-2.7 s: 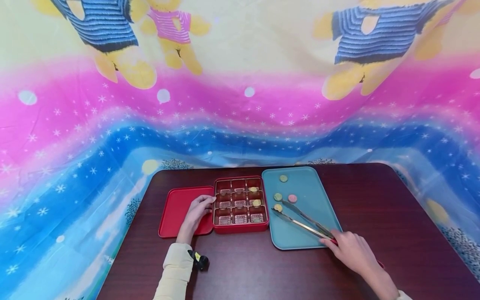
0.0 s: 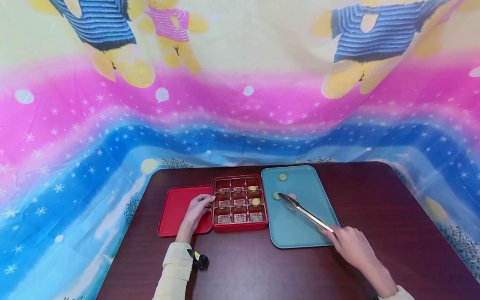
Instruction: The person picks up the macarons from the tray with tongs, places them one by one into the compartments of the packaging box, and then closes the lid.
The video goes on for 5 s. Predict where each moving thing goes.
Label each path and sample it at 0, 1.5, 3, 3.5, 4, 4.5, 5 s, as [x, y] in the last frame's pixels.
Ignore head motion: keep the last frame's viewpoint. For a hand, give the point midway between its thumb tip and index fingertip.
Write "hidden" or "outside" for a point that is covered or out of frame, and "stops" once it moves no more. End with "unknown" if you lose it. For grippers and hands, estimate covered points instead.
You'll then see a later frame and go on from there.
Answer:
metal tongs with red handles: [315, 219] [291, 197] [260, 191] [260, 193] [264, 188] [284, 189] [299, 188]
right hand: [332, 237] [308, 213] [276, 204] [275, 205] [277, 202] [295, 204] [312, 206]

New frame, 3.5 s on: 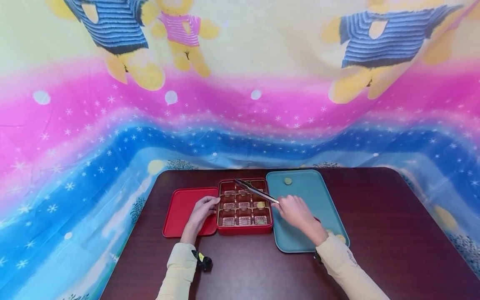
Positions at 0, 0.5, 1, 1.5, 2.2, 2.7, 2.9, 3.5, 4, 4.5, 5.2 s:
metal tongs with red handles: [265, 196] [269, 191] [290, 193] [304, 192] [316, 195] [319, 197] [318, 198] stops
right hand: [280, 209] [282, 206] [300, 208] [317, 210] [335, 217] [337, 219] stops

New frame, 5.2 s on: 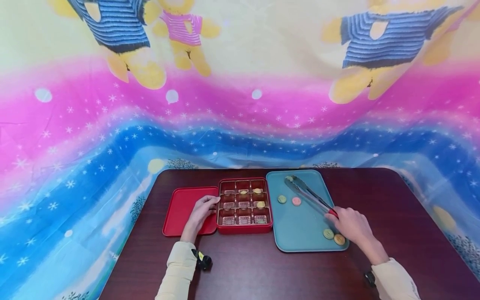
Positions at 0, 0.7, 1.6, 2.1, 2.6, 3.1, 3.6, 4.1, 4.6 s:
metal tongs with red handles: [317, 201] [315, 198] [301, 204] [292, 208] [286, 213] [280, 214] [278, 217] [278, 219] [291, 208]
green macaron: [289, 178] [286, 175] [268, 180] [259, 185] [252, 192] [245, 195] [244, 198] [243, 201] [244, 204]
right hand: [335, 221] [334, 220] [321, 224] [314, 228] [308, 233] [303, 233] [300, 236] [300, 238] [309, 227]

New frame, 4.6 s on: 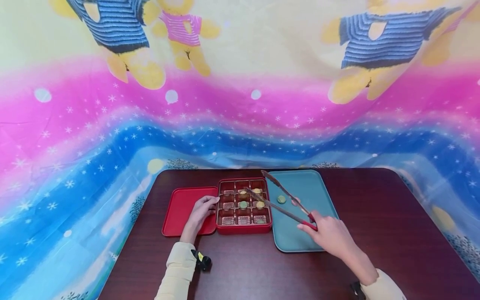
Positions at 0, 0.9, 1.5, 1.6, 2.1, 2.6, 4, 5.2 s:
metal tongs with red handles: [290, 208] [307, 205] [310, 206] [310, 206] [313, 209] [314, 210] [315, 216] [317, 220]
right hand: [309, 227] [324, 225] [327, 227] [329, 228] [331, 229] [334, 232] [335, 237] [338, 240]

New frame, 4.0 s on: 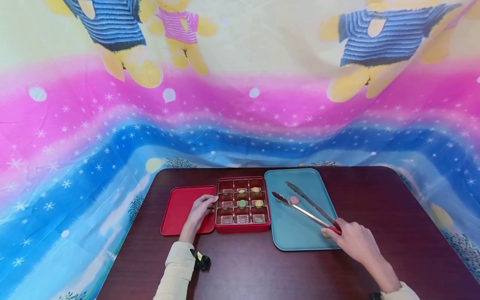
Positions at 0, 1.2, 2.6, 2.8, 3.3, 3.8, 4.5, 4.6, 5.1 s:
green macaron: [280, 198] [280, 198] [281, 198] [281, 198] [282, 197] [282, 193] [277, 188] [275, 187] [268, 187]

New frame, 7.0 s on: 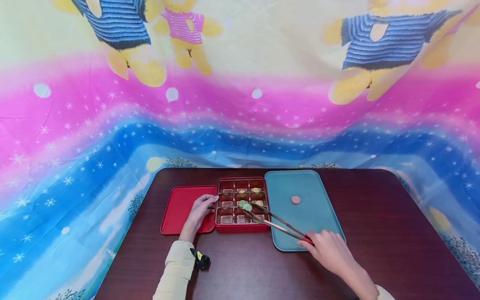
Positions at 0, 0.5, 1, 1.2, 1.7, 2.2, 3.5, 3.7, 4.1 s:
metal tongs with red handles: [284, 228] [284, 228] [284, 229] [283, 230] [281, 231] [295, 210] [315, 205] [316, 205] [316, 209]
green macaron: [247, 208] [247, 208] [246, 209] [244, 209] [242, 212] [243, 220] stops
right hand: [308, 247] [308, 248] [308, 248] [307, 248] [304, 249] [315, 233] [335, 229] [336, 230] [336, 233]

